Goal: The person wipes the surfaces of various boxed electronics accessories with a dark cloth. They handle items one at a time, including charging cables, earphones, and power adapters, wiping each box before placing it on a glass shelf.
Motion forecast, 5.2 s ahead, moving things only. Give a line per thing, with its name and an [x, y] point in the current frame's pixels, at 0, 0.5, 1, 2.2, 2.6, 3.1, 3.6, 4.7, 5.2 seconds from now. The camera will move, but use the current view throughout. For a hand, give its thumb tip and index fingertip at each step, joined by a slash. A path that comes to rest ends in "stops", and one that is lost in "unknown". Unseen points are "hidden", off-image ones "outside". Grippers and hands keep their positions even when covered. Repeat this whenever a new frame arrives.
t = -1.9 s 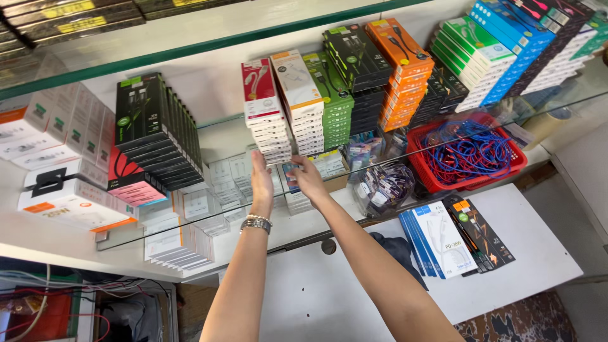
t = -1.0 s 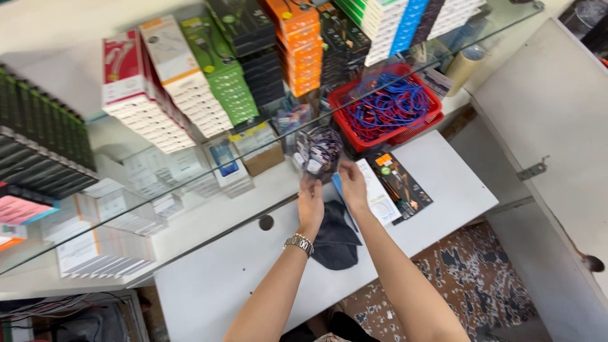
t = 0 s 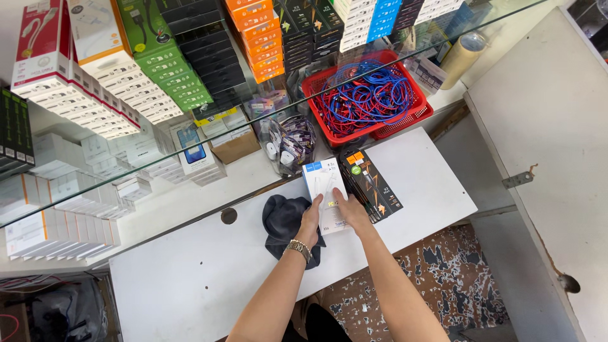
stack of white and blue cable boxes: [326, 194] [306, 178] [192, 230] [169, 269] stops
stack of black cable boxes: [371, 185] [371, 185] [371, 185] [365, 183] [368, 183] [355, 180] [253, 211] [206, 237] [206, 237]
left hand: [321, 195]/[323, 203] [299, 183]/[313, 186] [189, 232]/[210, 232] [328, 198]/[314, 193] [362, 192]/[350, 197] [346, 185]/[352, 188] [243, 221]/[258, 214] [79, 147]/[85, 142] [68, 101]/[107, 94]
right hand: [335, 190]/[352, 197] [313, 184]/[335, 184] [199, 237]/[222, 235] [342, 178]/[349, 172] [387, 176]/[387, 189] [368, 179]/[366, 189] [263, 209]/[272, 211] [158, 120]/[159, 121] [134, 96]/[147, 100]

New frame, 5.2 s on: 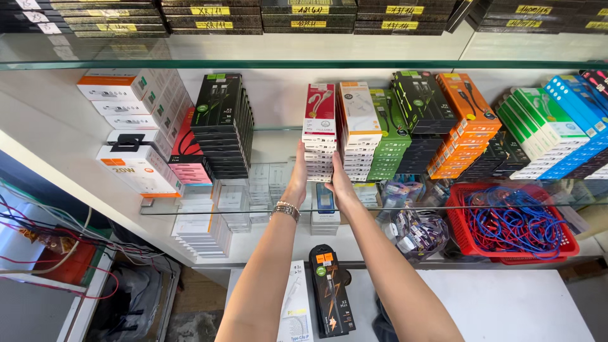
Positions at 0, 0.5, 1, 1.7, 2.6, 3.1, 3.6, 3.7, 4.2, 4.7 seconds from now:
dark grey cloth: [384, 323] [384, 323] [384, 323] [384, 323] [384, 323] [405, 310] [405, 308] [405, 308] [450, 317] [448, 318]
stack of red and white cable boxes: [319, 128] [320, 157] [381, 219] [409, 283] [368, 291] [373, 295] stops
left hand: [299, 145]/[312, 145] [304, 186]/[317, 178] [359, 257]/[355, 234] [386, 319]/[376, 294] [351, 332]/[351, 334] [349, 327]/[356, 338] [343, 330]/[349, 334] [343, 331]/[349, 334] [330, 303]/[336, 300] [331, 203]/[325, 192]
right hand: [336, 155]/[331, 157] [344, 192]/[332, 188] [399, 256]/[380, 242] [413, 322]/[399, 301] [382, 340]/[379, 302] [389, 331]/[377, 308] outside/[382, 323] outside/[385, 324] [401, 297]/[400, 290] [370, 201]/[365, 190]

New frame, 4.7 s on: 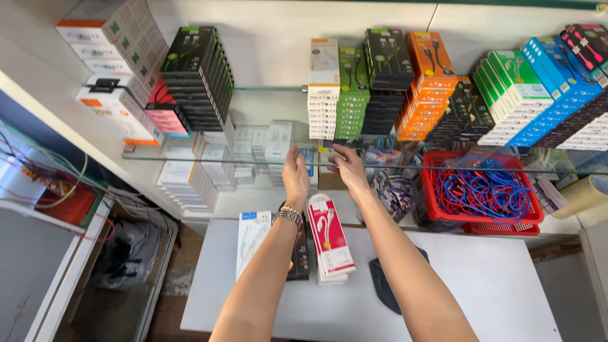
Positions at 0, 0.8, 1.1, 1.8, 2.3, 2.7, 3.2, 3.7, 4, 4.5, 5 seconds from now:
dark grey cloth: [388, 281] [388, 281] [388, 281] [388, 281] [388, 281] [388, 281] [388, 281] [411, 277] [438, 232] [355, 163] [265, 109]
stack of white and orange cable boxes: [323, 85] [314, 92] [315, 96] [348, 157] [393, 210] [376, 242] [361, 244] [369, 240] stops
left hand: [299, 156]/[295, 147] [283, 102]/[298, 112] [294, 109]/[316, 113] [330, 187]/[343, 180] [374, 244]/[374, 229] [360, 270]/[361, 260] [348, 274]/[348, 276] [308, 264]/[322, 275] [311, 238]/[325, 244] [278, 176]/[289, 183] [244, 132]/[250, 135]
right hand: [337, 157]/[335, 148] [331, 120]/[322, 123] [331, 122]/[323, 121] [373, 189]/[355, 181] [416, 248]/[395, 235] [393, 277]/[376, 266] [382, 278]/[370, 270] [394, 294]/[394, 270] [418, 230]/[432, 215] [338, 172]/[341, 153] [291, 139]/[289, 125]

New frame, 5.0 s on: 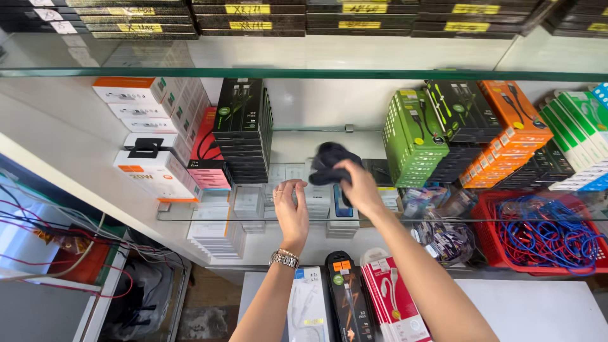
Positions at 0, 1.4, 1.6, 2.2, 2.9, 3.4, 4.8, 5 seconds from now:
dark grey cloth: [333, 165] [305, 197] [340, 174] [312, 193] [328, 158] [315, 154] [276, 218] [343, 182]
left hand: [298, 185]/[303, 186] [284, 191]/[288, 189] [283, 193]/[288, 191] [257, 197]/[264, 193] [287, 184]/[288, 179] [286, 182]/[284, 176] [248, 207]/[254, 202] [284, 204]/[289, 200]
right hand: [342, 183]/[338, 167] [306, 219]/[296, 196] [333, 195]/[328, 171] [312, 215]/[303, 192] [323, 165]/[323, 142] [315, 171]/[308, 147] [295, 228]/[277, 212] [343, 191]/[333, 171]

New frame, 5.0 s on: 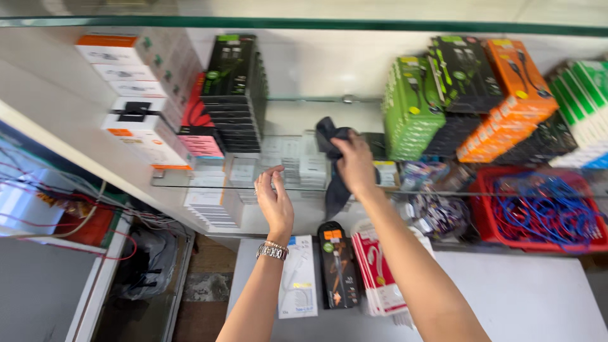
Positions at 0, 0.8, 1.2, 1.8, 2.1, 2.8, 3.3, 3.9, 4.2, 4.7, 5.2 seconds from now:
dark grey cloth: [335, 154] [497, 272] [459, 291] [470, 305] [447, 283] [392, 237] [333, 259] [367, 213] [325, 236] [339, 225] [338, 258]
white and blue cable box: hidden hidden hidden hidden hidden hidden [304, 269] [326, 273] [314, 274] [304, 256] [266, 248]
left hand: [276, 173]/[281, 170] [470, 255]/[464, 235] [429, 249]/[427, 239] [316, 246]/[300, 236] [384, 243]/[381, 230] [314, 253]/[287, 245] [309, 262]/[295, 256] [323, 268]/[317, 252] [324, 268]/[317, 247] [298, 256]/[294, 240] [240, 252]/[251, 232]
right hand: [337, 164]/[328, 143] [491, 260]/[502, 241] [443, 277]/[447, 263] [438, 217]/[446, 205] [432, 288]/[440, 258] [402, 234]/[402, 202] [341, 267]/[341, 231] [368, 217]/[372, 202] [336, 239]/[342, 218] [346, 237]/[353, 213] [347, 282]/[347, 255]

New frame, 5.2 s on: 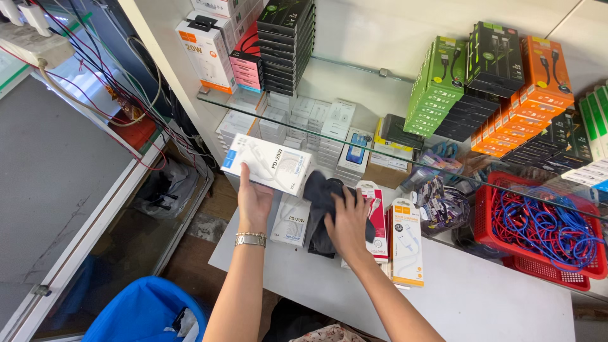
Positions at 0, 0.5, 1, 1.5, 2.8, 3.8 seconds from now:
dark grey cloth: [328, 211] [332, 229] [332, 229] [332, 229] [321, 223] [335, 159]
white and blue cable box: [267, 164] [306, 162] [320, 91] [312, 72] [318, 71] [318, 71]
white and blue cable box: hidden hidden hidden hidden [293, 212] [301, 195]
left hand: [246, 163]/[258, 155] [300, 153]/[289, 139] [305, 121]/[297, 108] [308, 120]/[300, 98] [294, 212]/[276, 205] [305, 196]/[297, 179]
right hand: [328, 215]/[334, 193] [331, 186]/[337, 159] [321, 120]/[334, 103] [309, 109]/[320, 95] [323, 235]/[313, 197] [335, 156]/[338, 148]

